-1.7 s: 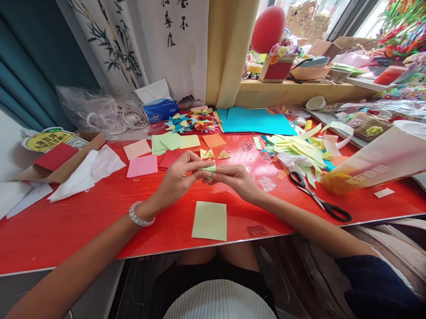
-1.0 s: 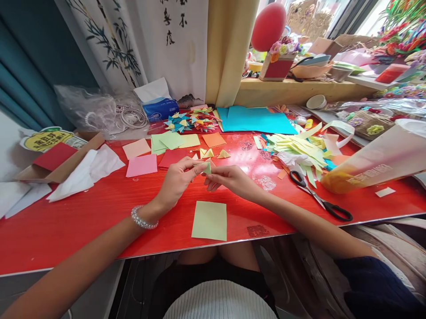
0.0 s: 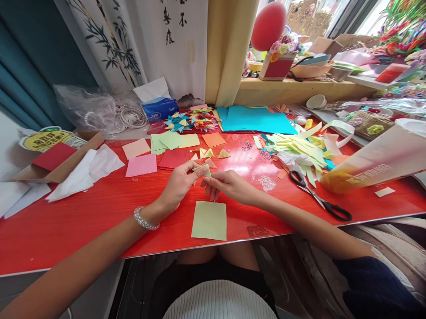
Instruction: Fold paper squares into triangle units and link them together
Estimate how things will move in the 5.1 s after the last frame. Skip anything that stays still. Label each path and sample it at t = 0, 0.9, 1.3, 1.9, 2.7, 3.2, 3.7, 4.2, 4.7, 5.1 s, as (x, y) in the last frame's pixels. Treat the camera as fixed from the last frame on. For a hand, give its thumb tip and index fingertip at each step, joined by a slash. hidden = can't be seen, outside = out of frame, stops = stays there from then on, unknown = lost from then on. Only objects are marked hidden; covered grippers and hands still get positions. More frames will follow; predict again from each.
small folded green paper triangle: (207, 173) (205, 174) (206, 171) (205, 177) (207, 174) (207, 172) (206, 167) (226, 153) (223, 155) (225, 152)
light green paper square: (210, 221) (210, 221) (210, 221) (210, 221) (210, 221) (210, 221) (210, 221) (210, 221) (208, 214) (209, 181)
left hand: (209, 166)/(202, 177) (207, 168)/(200, 179) (204, 165)/(198, 176) (208, 172)/(201, 180) (206, 169)/(206, 176) (205, 169)/(196, 178) (202, 163)/(196, 176) (212, 186)/(206, 188) (209, 209)/(206, 199) (209, 178)/(204, 173)
right hand: (205, 178)/(207, 192) (204, 177)/(210, 191) (204, 176)/(209, 190) (202, 184)/(207, 197) (204, 178)/(207, 191) (205, 175)/(208, 187) (207, 172)/(209, 179) (226, 159)/(238, 168) (224, 148)/(228, 165) (213, 162)/(216, 179)

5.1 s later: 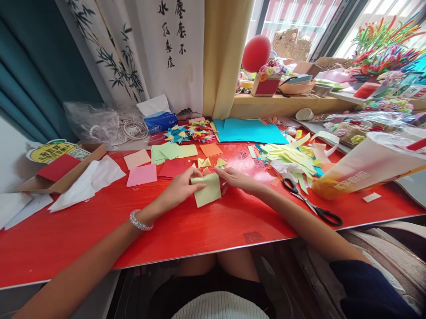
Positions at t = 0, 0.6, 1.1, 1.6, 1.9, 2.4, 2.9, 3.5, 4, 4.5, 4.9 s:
light green paper square: (207, 190) (210, 175) (209, 175) (208, 175) (207, 175) (206, 175) (205, 176) (206, 177) (206, 177) (205, 177) (204, 172)
left hand: (207, 186)/(202, 182) (204, 183)/(205, 184) (202, 173)/(198, 176) (203, 173)/(197, 174) (203, 174)/(197, 172) (203, 174)/(196, 172) (203, 175)/(197, 173) (204, 175)/(198, 173) (204, 176)/(199, 174) (209, 184)/(203, 190) (206, 179)/(204, 185)
right hand: (211, 172)/(213, 187) (211, 172)/(209, 175) (205, 187)/(201, 177) (206, 182)/(202, 180) (206, 181)/(204, 181) (205, 183)/(207, 183) (205, 182)/(207, 183) (206, 182)/(206, 183) (206, 181)/(207, 184) (209, 180)/(213, 184) (209, 177)/(207, 179)

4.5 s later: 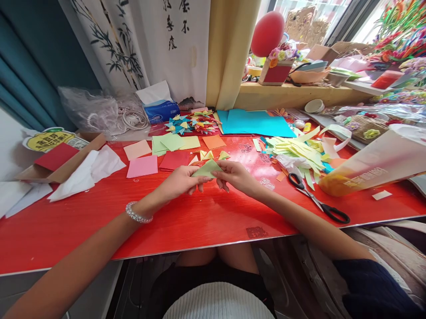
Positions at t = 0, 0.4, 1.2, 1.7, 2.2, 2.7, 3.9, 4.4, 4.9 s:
light green paper square: (208, 169) (207, 164) (206, 164) (209, 164) (211, 165) (210, 155) (208, 165) (207, 168) (202, 166)
left hand: (212, 176)/(205, 183) (208, 171)/(207, 178) (211, 171)/(210, 178) (211, 172)/(206, 182) (211, 174)/(208, 183) (201, 161)/(202, 161) (201, 165)/(205, 169) (206, 168)/(207, 164) (202, 164)/(192, 147)
right hand: (212, 172)/(216, 177) (212, 169)/(210, 171) (216, 160)/(218, 179) (220, 157)/(222, 176) (224, 154)/(225, 171) (223, 153)/(220, 159) (214, 167)/(211, 151) (215, 163)/(217, 165) (209, 171)/(211, 178)

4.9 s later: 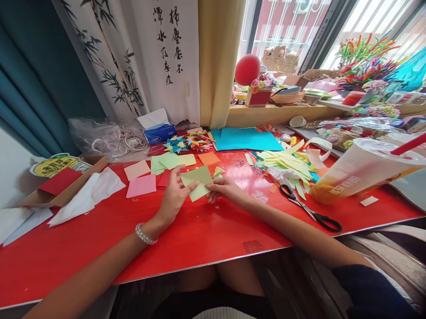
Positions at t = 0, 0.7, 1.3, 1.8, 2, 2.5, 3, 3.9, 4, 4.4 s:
light green paper square: (198, 183) (200, 182) (206, 184) (205, 193) (205, 194) (206, 194) (204, 193) stops
left hand: (197, 181)/(188, 166) (191, 189)/(201, 176) (197, 189)/(207, 177) (202, 185)/(204, 185) (203, 186)/(205, 185) (203, 185)/(206, 187) (199, 183)/(203, 182) (200, 183)/(199, 188) (200, 183)/(197, 189) (204, 187)/(201, 196)
right hand: (204, 187)/(207, 194) (211, 173)/(206, 183) (210, 176)/(205, 182) (206, 186)/(209, 193) (207, 185)/(210, 193) (207, 186)/(212, 194) (204, 191)/(215, 199) (203, 194)/(212, 201) (203, 194)/(211, 201) (204, 190)/(209, 199)

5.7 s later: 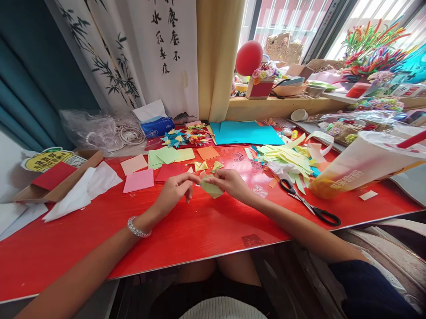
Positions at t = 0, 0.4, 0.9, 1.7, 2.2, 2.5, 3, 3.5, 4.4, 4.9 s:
light green paper square: (212, 187) (208, 186) (203, 188) (203, 188) (202, 189) (203, 190) (206, 190) (207, 193) (212, 198) (210, 198)
left hand: (195, 181)/(201, 183) (201, 183)/(199, 173) (197, 178)/(197, 171) (196, 180)/(203, 172) (201, 178)/(203, 173) (201, 177)/(205, 175) (204, 180)/(208, 180) (206, 183)/(207, 185) (207, 190)/(212, 191) (208, 192)/(211, 191)
right hand: (205, 179)/(222, 185) (208, 176)/(209, 177) (207, 176)/(205, 180) (208, 174)/(204, 180) (207, 174)/(204, 179) (206, 176)/(205, 182) (208, 173)/(207, 180) (206, 176)/(207, 183) stops

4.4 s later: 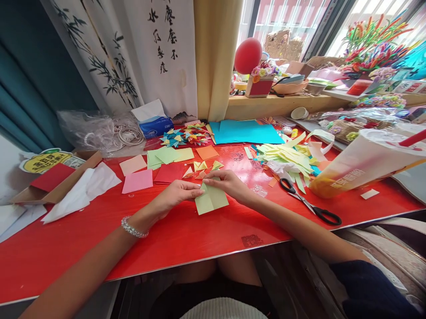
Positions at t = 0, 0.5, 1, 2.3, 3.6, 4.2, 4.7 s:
light green paper square: (211, 198) (209, 199) (206, 198) (205, 200) (201, 191) (202, 191) (203, 195)
left hand: (206, 191)/(211, 192) (207, 193)/(210, 191) (206, 189)/(206, 192) (205, 189)/(200, 195) (200, 180)/(196, 186) (199, 178)/(199, 184) (201, 181)/(201, 187)
right hand: (204, 181)/(203, 185) (203, 181)/(203, 185) (206, 181)/(206, 185) (204, 187)/(205, 191) (204, 183)/(203, 187) (208, 180)/(198, 174) (204, 182)/(200, 181)

